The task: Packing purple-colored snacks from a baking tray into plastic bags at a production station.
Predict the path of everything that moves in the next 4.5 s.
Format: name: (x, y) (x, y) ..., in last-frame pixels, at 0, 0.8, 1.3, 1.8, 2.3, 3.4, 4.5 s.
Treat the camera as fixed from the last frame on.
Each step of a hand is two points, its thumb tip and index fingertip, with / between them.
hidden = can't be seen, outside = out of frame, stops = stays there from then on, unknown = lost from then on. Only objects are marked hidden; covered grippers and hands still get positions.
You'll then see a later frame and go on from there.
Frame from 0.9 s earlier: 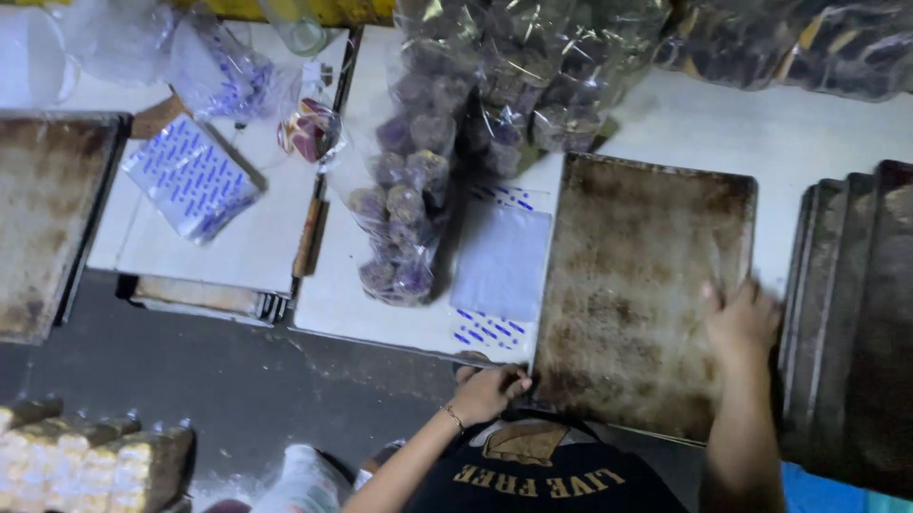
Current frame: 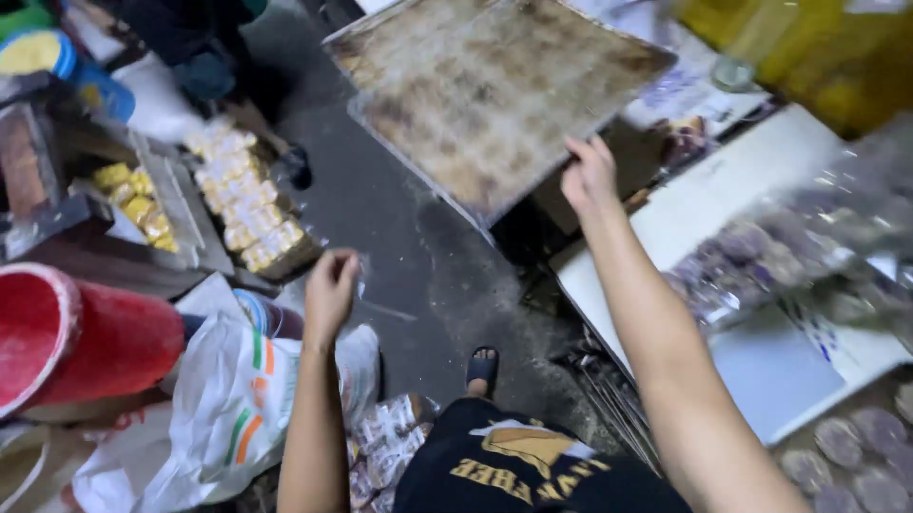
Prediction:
empty metal baking tray: (499, 86) (450, 39) stops
small clear plastic bag: (364, 292) (545, 341) (646, 435) (653, 442) (675, 449) outside (712, 492)
handful of round purple snacks: hidden outside outside outside outside outside (703, 500)
left hand: (355, 258)/(356, 253) (555, 325)/(550, 320) (617, 418)/(623, 424) (624, 448)/(640, 457) (646, 436)/(650, 441) outside outside
right hand: (565, 134)/(577, 118) (553, 331)/(566, 318) outside/(686, 478) outside outside outside (671, 512)/(672, 484)

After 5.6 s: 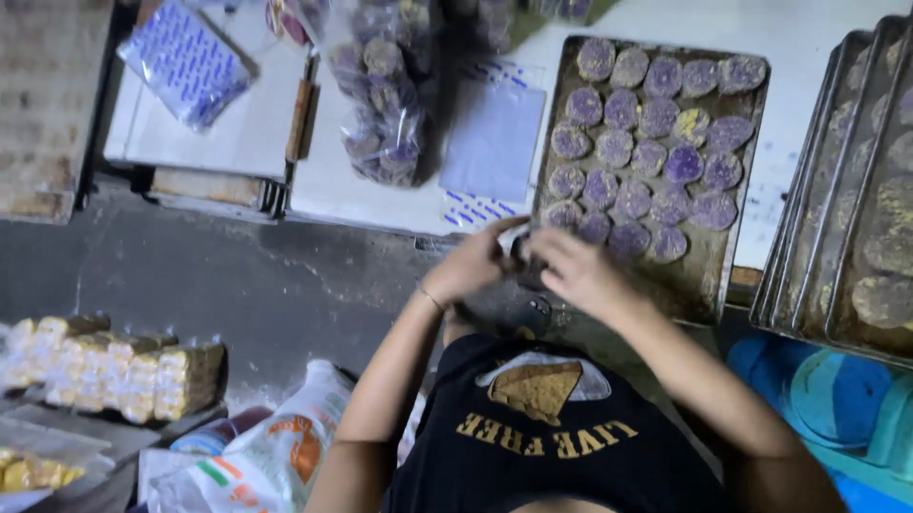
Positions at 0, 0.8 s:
small clear plastic bag: (521, 252) (544, 21)
handful of round purple snacks: (525, 252) (539, 24)
left hand: (517, 266)/(526, 216) (514, 92)/(515, 77)
right hand: (541, 270)/(526, 246) (577, 4)/(560, 13)

